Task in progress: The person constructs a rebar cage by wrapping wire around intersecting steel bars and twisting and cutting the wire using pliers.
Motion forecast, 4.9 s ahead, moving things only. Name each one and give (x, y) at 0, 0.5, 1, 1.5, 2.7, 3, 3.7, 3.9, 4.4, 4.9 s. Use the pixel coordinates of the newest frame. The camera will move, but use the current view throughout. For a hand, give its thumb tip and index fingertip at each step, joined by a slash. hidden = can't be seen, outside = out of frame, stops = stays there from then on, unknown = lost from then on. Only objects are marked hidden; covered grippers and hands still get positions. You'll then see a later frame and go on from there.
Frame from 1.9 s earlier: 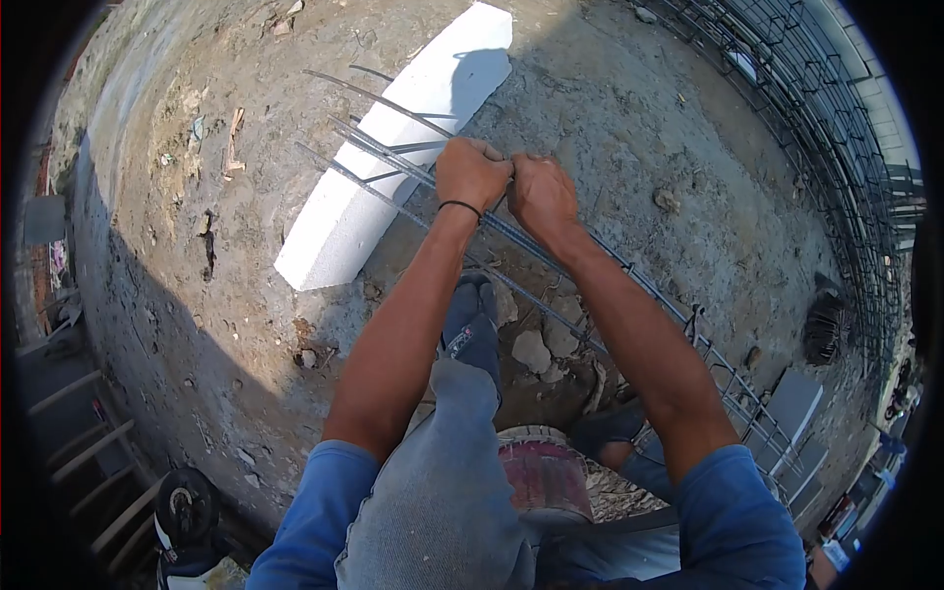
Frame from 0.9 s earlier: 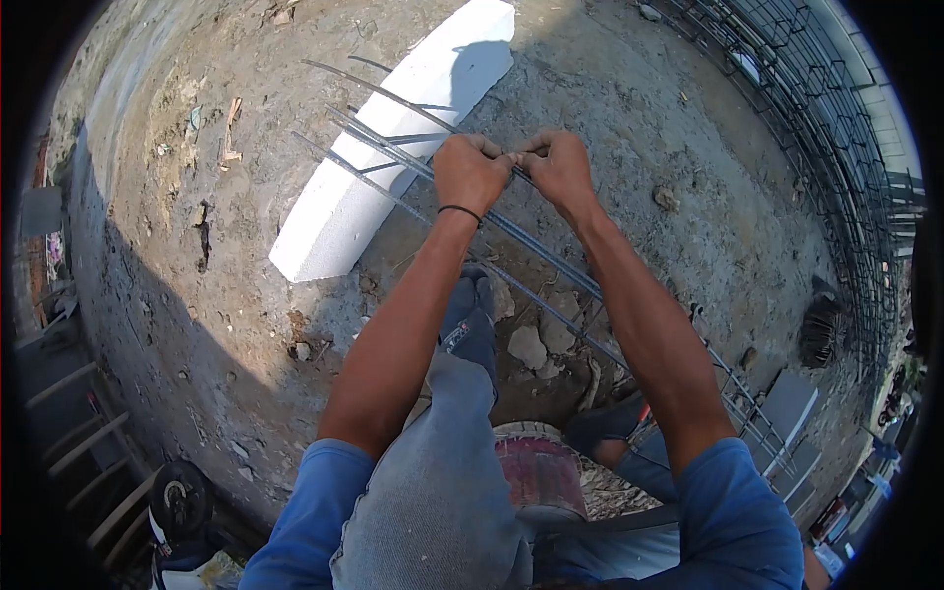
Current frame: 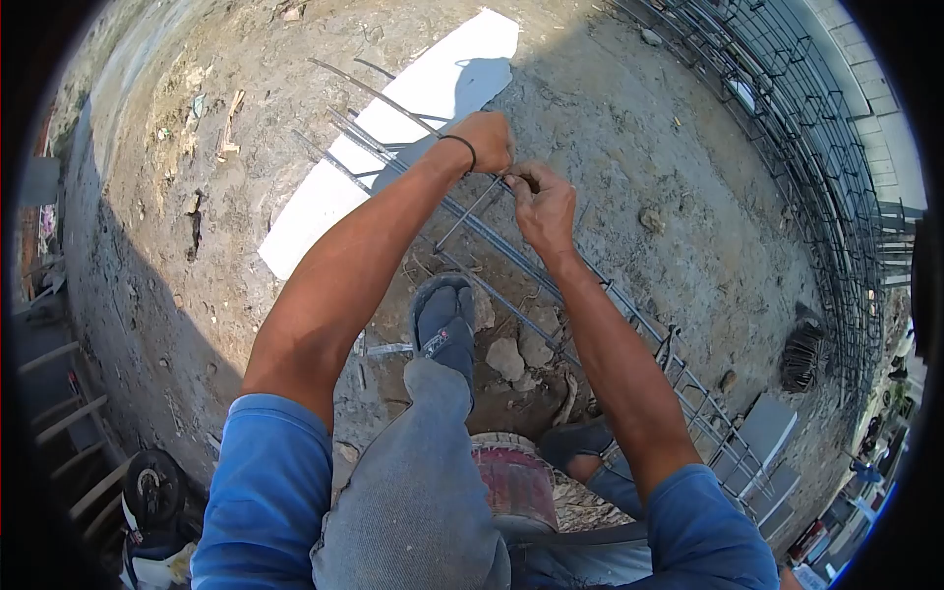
steel rebar cage: (561, 295) (574, 303) (586, 314) (580, 306) (582, 309) stops
red-handled pliers: (613, 405) (613, 405) (613, 405) (613, 405) (613, 405) (613, 405) (667, 368) (662, 290) (530, 151) (513, 149)
left hand: (496, 165)/(501, 162) (490, 198)/(467, 156) (496, 191)/(489, 176) (495, 185)/(493, 176) (493, 182)/(493, 175) (491, 190)/(489, 176) (410, 242)/(458, 263) (431, 239)/(459, 233) (436, 241)/(446, 230) (434, 242)/(448, 230)
right hand: (517, 181)/(513, 172) (507, 171)/(501, 161) (502, 155)/(505, 160) (513, 183)/(516, 169) (516, 182)/(515, 162) (636, 320)/(658, 306) (669, 383)/(671, 378) (674, 301)/(679, 308) (612, 136)/(576, 116) (602, 132)/(560, 108)

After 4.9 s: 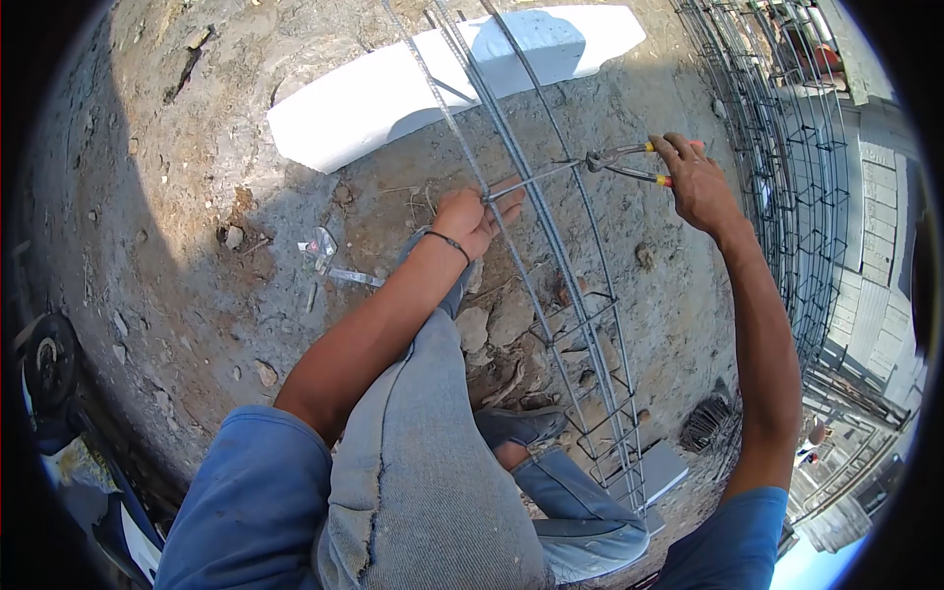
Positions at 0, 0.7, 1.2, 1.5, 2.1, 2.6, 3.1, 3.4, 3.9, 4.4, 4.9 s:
red-handled pliers: (646, 162) (647, 163) (641, 162) (642, 153) (642, 156) (628, 200) (646, 195) (654, 170) (650, 190) (652, 171) (650, 195)
right hand: (682, 179)/(659, 138) (675, 163)/(670, 150) (677, 172)/(660, 141) (672, 159)/(664, 128) (670, 149)/(672, 140) (619, 216)/(647, 233) (658, 228)/(659, 216) (673, 183)/(678, 149) (662, 226)/(683, 221) (677, 191)/(684, 157) (662, 195)/(677, 224)

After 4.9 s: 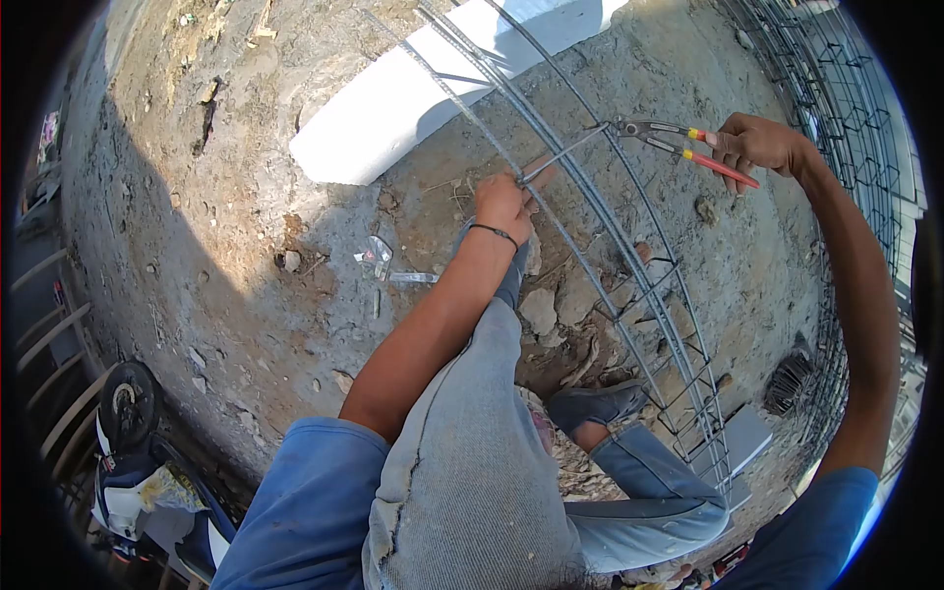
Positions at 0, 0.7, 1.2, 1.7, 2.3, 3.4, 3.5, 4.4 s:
steel rebar cage: (646, 288) (647, 285) (646, 287) (645, 287) (649, 290) (639, 286) (648, 298) (694, 415)
red-handled pliers: (683, 145) (679, 141) (678, 149) (691, 172) (650, 183) (559, 388) (553, 404) (567, 417)
left hand: (504, 173)/(515, 168) (505, 174)/(519, 166) (503, 172)/(517, 167) (502, 167)/(514, 169) (506, 171)/(516, 170) (511, 175)/(523, 166) (513, 175)/(528, 172) (570, 266)/(677, 249)
right hand: (701, 142)/(724, 171) (713, 169)/(728, 162) (719, 188)/(713, 142) (706, 195)/(702, 220) (660, 204)/(656, 233) (573, 427)/(573, 414) (565, 437)/(567, 427) (685, 438)/(719, 423)

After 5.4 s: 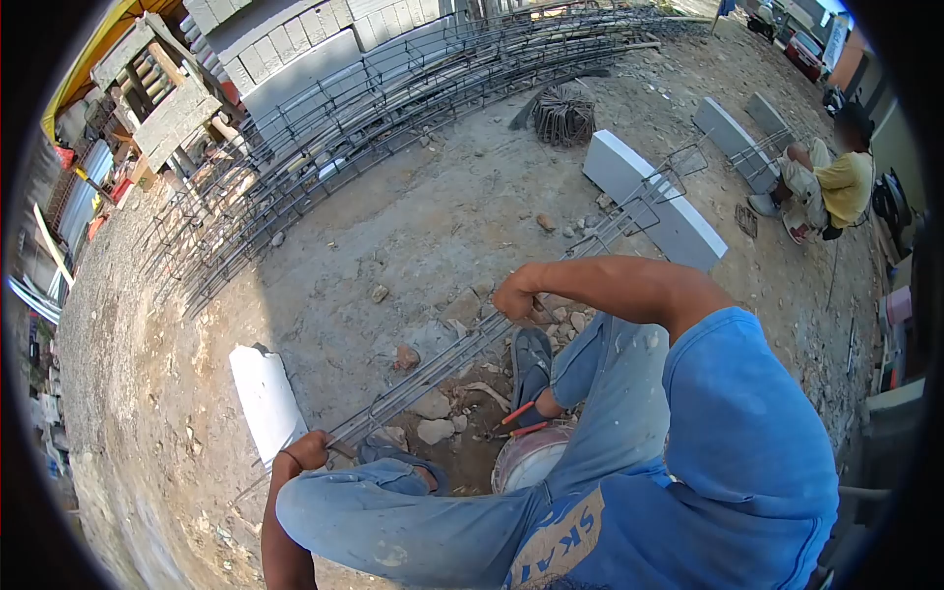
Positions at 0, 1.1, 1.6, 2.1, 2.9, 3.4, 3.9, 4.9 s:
steel rebar cage: (479, 336) (467, 329) (455, 341) (428, 362) (439, 344) (435, 346) (437, 346) (454, 330)
left hand: (321, 454)/(335, 448) (246, 407)/(235, 375) (442, 451)/(428, 445) (375, 436)/(355, 437) (384, 407)/(360, 403) (387, 404)/(365, 398) (398, 403)/(366, 400) (405, 390)/(363, 382)
right hand: (531, 323)/(530, 326) (535, 250)/(534, 244) (529, 356)/(529, 341) (472, 325)/(474, 316) (462, 348)/(452, 329) (454, 359)/(438, 340) (457, 362)/(438, 340) (465, 357)/(450, 337)

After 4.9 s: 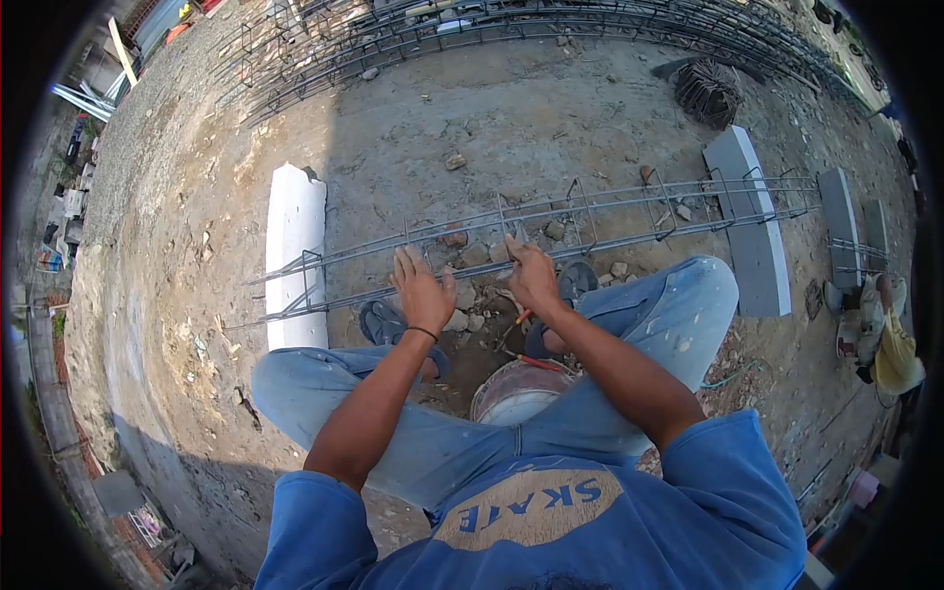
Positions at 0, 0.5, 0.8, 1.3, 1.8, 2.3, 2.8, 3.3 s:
steel rebar cage: (524, 233) (564, 229) (570, 225) (568, 227) (576, 220) (555, 222) (559, 225) (548, 229)
left hand: (444, 269)/(405, 244) (522, 166)/(493, 167) (529, 192)/(496, 202) (527, 196)/(497, 210) (526, 194)/(502, 209) (524, 192)/(503, 206) (526, 193)/(504, 208) (483, 186)/(467, 193)
right hand: (521, 265)/(515, 238) (519, 243)/(507, 263) (512, 238)/(490, 256) (494, 245)/(490, 264) (557, 234)/(596, 277) (584, 204)/(658, 238) (594, 205)/(656, 245) (604, 203)/(669, 220)

